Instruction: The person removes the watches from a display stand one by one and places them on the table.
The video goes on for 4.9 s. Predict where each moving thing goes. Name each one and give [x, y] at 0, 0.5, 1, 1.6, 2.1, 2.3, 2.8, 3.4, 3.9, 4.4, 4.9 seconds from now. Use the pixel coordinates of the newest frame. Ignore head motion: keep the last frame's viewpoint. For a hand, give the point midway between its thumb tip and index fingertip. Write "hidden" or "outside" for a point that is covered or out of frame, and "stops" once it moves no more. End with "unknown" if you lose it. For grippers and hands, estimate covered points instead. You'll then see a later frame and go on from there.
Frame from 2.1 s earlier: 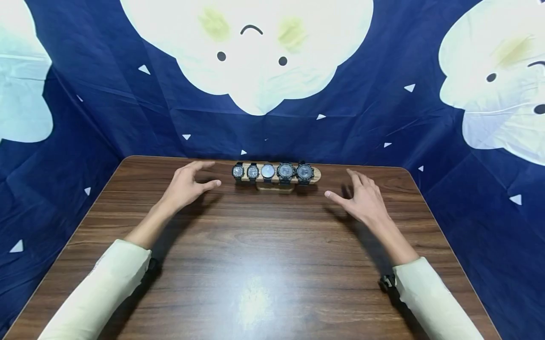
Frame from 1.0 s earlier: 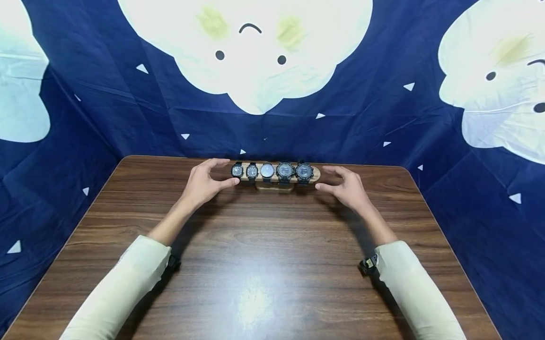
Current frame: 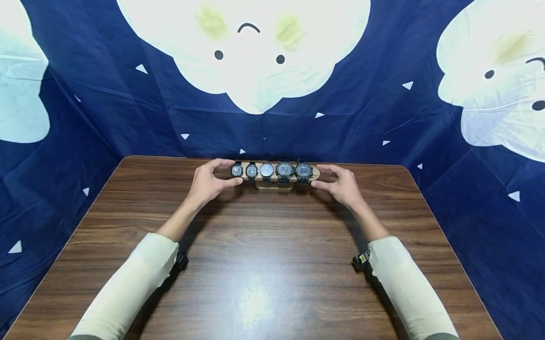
small black square-faced watch: [237, 171] [236, 170] [235, 170] [233, 170] [228, 169] [226, 170] [220, 171] [214, 173] [217, 177] [223, 184] [233, 189]
left hand: [230, 171] [230, 172] [229, 171] [227, 170] [222, 170] [219, 171] [213, 173] [209, 175] [212, 178] [217, 186] [227, 191]

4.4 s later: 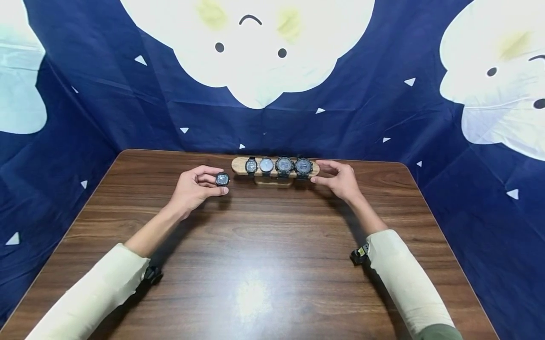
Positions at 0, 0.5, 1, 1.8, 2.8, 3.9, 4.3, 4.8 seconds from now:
small black square-faced watch: [222, 179] [232, 184] [240, 188] [251, 193] [265, 204] [291, 224] [292, 224] [296, 221]
left hand: [216, 182] [227, 186] [235, 191] [246, 195] [260, 208] [283, 225] [287, 225] [292, 222]

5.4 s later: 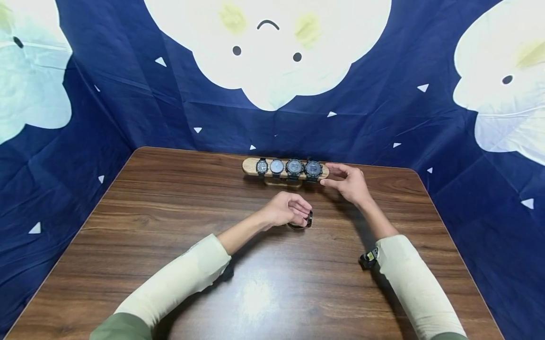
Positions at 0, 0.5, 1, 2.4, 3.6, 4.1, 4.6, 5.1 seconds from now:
left hand: [301, 219] [298, 213] [295, 206] [260, 170] [255, 167] stops

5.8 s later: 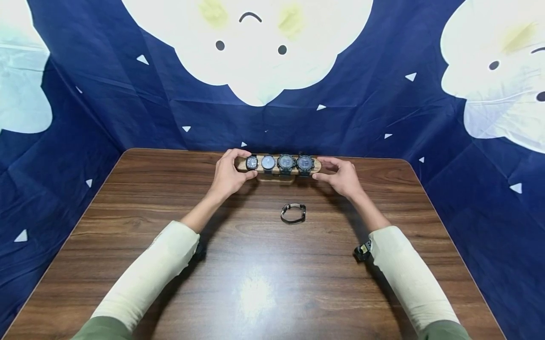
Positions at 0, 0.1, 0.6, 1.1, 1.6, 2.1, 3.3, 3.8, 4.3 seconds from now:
small black square-faced watch: [251, 162] [251, 162] [249, 162] [244, 161] [237, 159] [232, 158] [231, 167] [234, 173] [237, 177]
left hand: [246, 164] [245, 164] [243, 163] [237, 162] [230, 161] [226, 159] [226, 169] [229, 175] [231, 178]

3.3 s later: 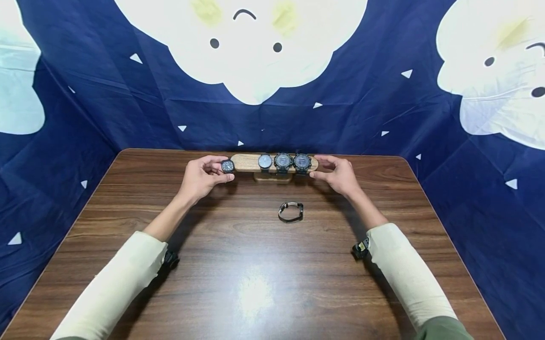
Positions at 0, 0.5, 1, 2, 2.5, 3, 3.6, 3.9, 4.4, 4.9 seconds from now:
small black square-faced watch: [227, 166] [231, 172] [233, 176] [240, 182] [245, 185] [249, 188] [252, 192] [253, 196] [253, 202] [255, 209]
left hand: [223, 168] [225, 175] [228, 178] [237, 184] [241, 187] [244, 189] [249, 192] [249, 195] [250, 202] [253, 207]

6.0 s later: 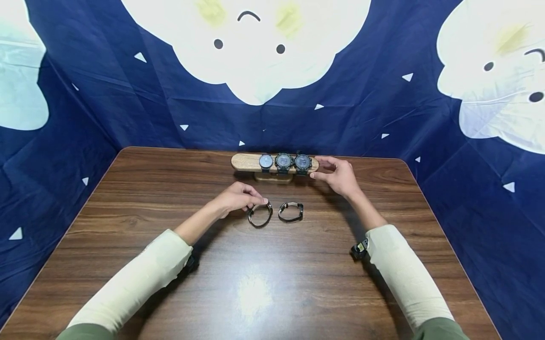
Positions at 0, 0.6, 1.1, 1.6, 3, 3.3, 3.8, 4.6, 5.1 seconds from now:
left hand: [257, 203] [255, 199] [255, 188] [253, 174] [256, 164] [256, 165] [258, 165] stops

